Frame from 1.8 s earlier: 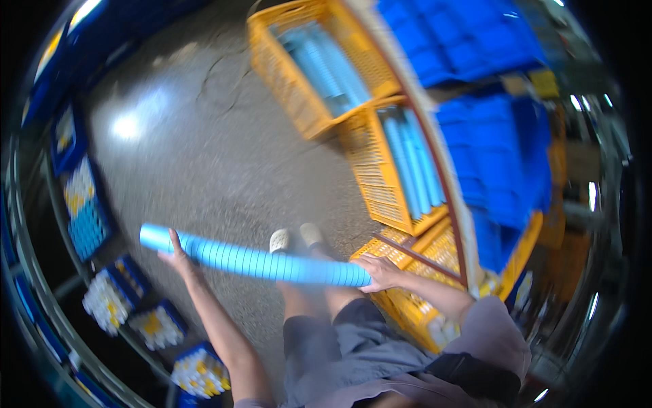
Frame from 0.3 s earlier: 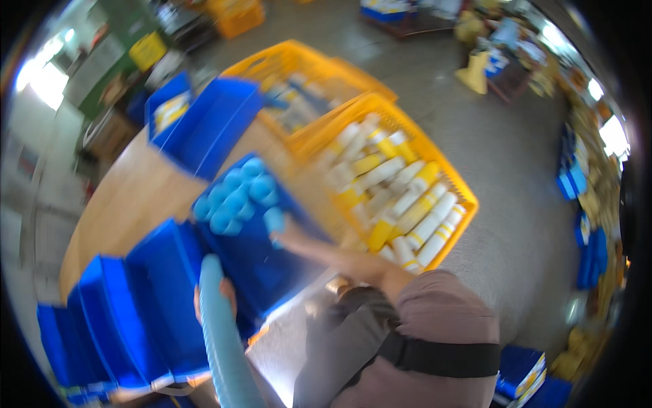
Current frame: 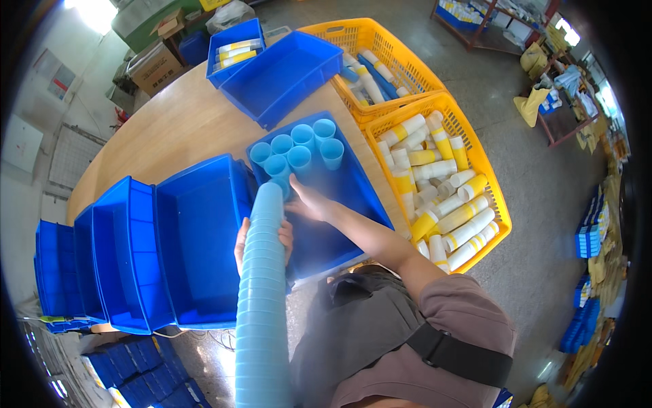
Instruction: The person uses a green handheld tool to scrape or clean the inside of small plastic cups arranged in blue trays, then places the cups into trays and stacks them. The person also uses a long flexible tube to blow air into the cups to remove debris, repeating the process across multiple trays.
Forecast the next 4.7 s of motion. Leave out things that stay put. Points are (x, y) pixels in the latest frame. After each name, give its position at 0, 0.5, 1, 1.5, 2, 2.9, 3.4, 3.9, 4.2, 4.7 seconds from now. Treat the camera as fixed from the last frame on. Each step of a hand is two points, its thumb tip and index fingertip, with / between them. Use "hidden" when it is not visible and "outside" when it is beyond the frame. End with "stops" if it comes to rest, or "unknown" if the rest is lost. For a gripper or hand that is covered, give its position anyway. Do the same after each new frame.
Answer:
long stack of light blue cups: (262, 301) (275, 300) (279, 299) (316, 299) (307, 297) (298, 317) (317, 316) (312, 327) (310, 335) (289, 320)
left hand: (242, 220)/(283, 216) (271, 214)/(300, 212) (257, 206)/(289, 204) (308, 206)/(328, 208) (295, 208)/(320, 211) (276, 235)/(305, 236) (309, 226)/(331, 231) (293, 245)/(320, 250) (296, 257)/(325, 264) (296, 244)/(322, 249)
right hand: (293, 178)/(281, 191) (309, 178)/(306, 179) (307, 171)/(304, 156) (316, 181)/(305, 197) (320, 181)/(306, 191) (304, 200)/(290, 220) (331, 202)/(317, 216) (316, 216)/(305, 232) (321, 218)/(309, 236) (338, 227)/(330, 232)

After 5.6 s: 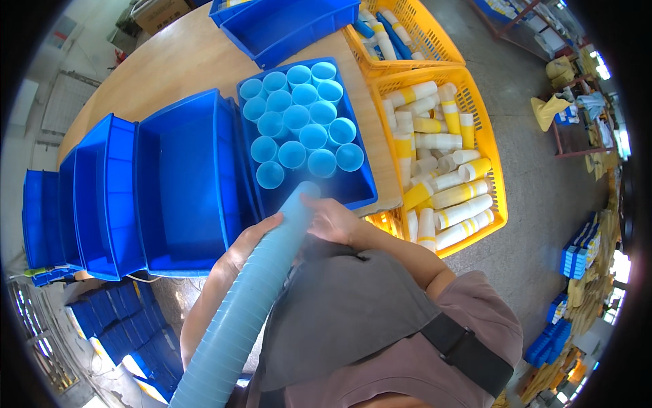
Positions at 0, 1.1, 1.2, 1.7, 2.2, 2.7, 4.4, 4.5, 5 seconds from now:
long stack of light blue cups: (247, 296) (253, 296) (245, 298) (237, 308) (219, 298) (210, 296) (436, 170) (441, 158) (366, 114)
blue plastic tray: (305, 138) (305, 138) (305, 138) (305, 138) (305, 138) (305, 138) (311, 144) (310, 145) (329, 293)
left hand: (278, 210)/(299, 227) (296, 231)/(308, 240) (297, 231)/(308, 243) (283, 243)/(290, 239) (239, 248)/(239, 233) (222, 245)/(222, 223) (320, 207)/(323, 204) (312, 198)/(323, 198) (310, 331)/(313, 327)
right hand: (302, 198)/(293, 204) (330, 223)/(322, 197) (340, 209)/(341, 179) (314, 231)/(301, 208) (305, 208)/(311, 160) (277, 137)/(287, 98) (445, 207)/(445, 182) (450, 191)/(450, 168) (372, 138)/(380, 107)

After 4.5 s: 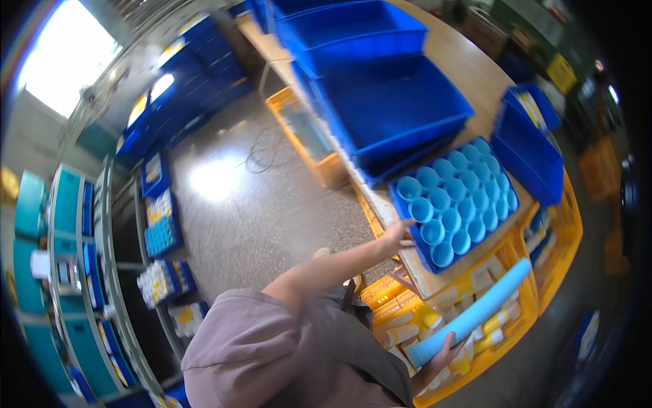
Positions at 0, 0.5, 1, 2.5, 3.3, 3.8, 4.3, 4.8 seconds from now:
long stack of light blue cups: (476, 315) (489, 240) (478, 219) (451, 210) (454, 230) (476, 299) (487, 263) (416, 144)
blue plastic tray: (454, 202) (324, 259) (268, 280) (266, 222) hidden hidden hidden hidden
blue plastic tray: (392, 110) (392, 110) hidden (404, 109) (483, 136) (455, 219) (458, 225) (458, 225)
blue plastic tray: hidden hidden hidden hidden (398, 125) (398, 125) (406, 145) (414, 142)
left hand: (413, 217)/(412, 228) (274, 251)/(273, 254) (257, 297)/(260, 302) (337, 121)/(340, 121) (443, 149)/(438, 142) (404, 248)/(420, 239) (431, 199)/(436, 172) (475, 150)/(476, 170)
right hand: (453, 334)/(467, 329) (472, 252)/(496, 249) (470, 238)/(489, 220) (423, 251)/(450, 238) (424, 254)/(453, 253) (446, 300)/(466, 318) (453, 271)/(481, 287) (480, 201)/(480, 196)

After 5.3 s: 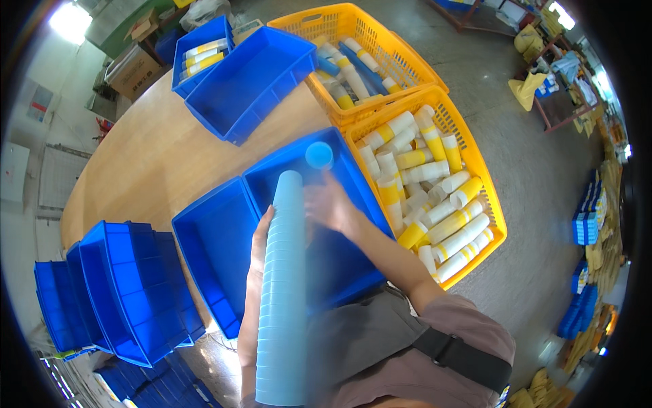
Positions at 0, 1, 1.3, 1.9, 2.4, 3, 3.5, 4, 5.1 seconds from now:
long stack of light blue cups: (283, 286) (286, 297) (301, 297) (287, 296) (292, 302) (297, 295) (295, 309) (308, 301) (295, 312)
left hand: (271, 207)/(299, 206) (262, 238)/(290, 235) (292, 231)/(318, 232) (273, 245)/(301, 247) (281, 260)/(307, 264) (290, 258)/(316, 266) (286, 284)/(307, 287) (300, 280)/(323, 285) (287, 323)/(297, 306)
right hand: (306, 180)/(297, 183) (284, 200)/(275, 217) (331, 187)/(315, 192) (299, 215)/(289, 222) (302, 228)/(291, 239) (326, 223)/(308, 235) (315, 237)/(304, 248) (353, 233)/(338, 240) (317, 261)/(305, 274)

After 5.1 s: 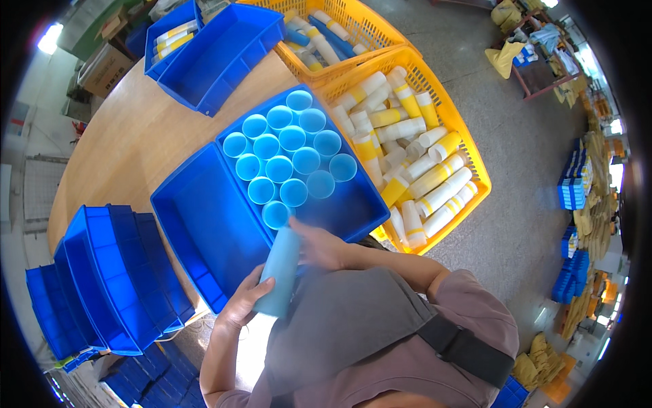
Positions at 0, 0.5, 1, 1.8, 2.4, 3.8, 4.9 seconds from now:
long stack of light blue cups: (278, 271) (289, 248) (292, 254) (291, 259) hidden hidden hidden
yellow crate of blue cup stacks: hidden hidden hidden hidden hidden (198, 284) (189, 300)
left hand: (269, 282)/(280, 267) (267, 257)/(271, 239) (269, 264)/(268, 258) (269, 252)/(277, 240) (272, 258)/(257, 252) (315, 350)/(318, 349) (287, 373)/(292, 372)
right hand: (296, 216)/(286, 234) (349, 193)/(333, 200) (344, 200)/(326, 210) (357, 226)/(368, 189) (325, 242)/(315, 211) (236, 283)/(235, 277) (52, 345)/(43, 335)

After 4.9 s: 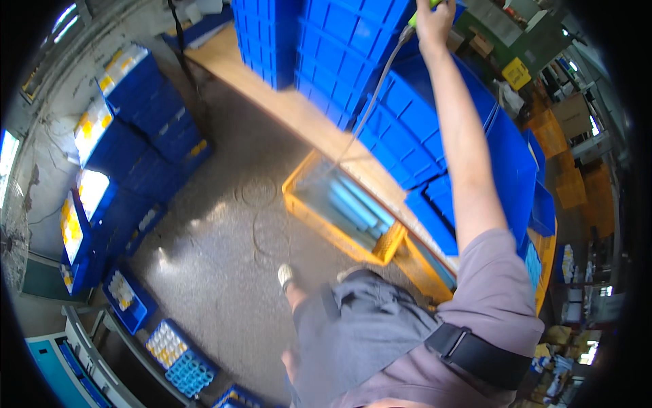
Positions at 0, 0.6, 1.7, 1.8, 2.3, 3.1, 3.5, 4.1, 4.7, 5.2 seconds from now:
green air blow gun: (420, 15) (311, 195) (343, 193) (349, 136) outside stops
long stack of light blue cups: hidden hidden hidden hidden hidden (336, 225) (340, 225) (331, 244) (420, 320) (467, 311)
left hand: (289, 344)/(292, 348) (223, 303)/(225, 303) (253, 302)/(256, 305) (253, 307)/(255, 310) (261, 306)/(265, 307) (350, 360)/(339, 363) (336, 352)/(328, 354) (403, 325)/(395, 312) (496, 316)/(488, 319) (526, 308)/(513, 316)
right hand: outside (317, 205)/(326, 192) (344, 201)/(350, 193) (345, 148)/(353, 131) (374, 40)/(391, 19) (365, 250)/(367, 241) (361, 246)/(364, 235) (389, 338)/(398, 317) (487, 327)/(498, 321) (521, 307)/(514, 299)

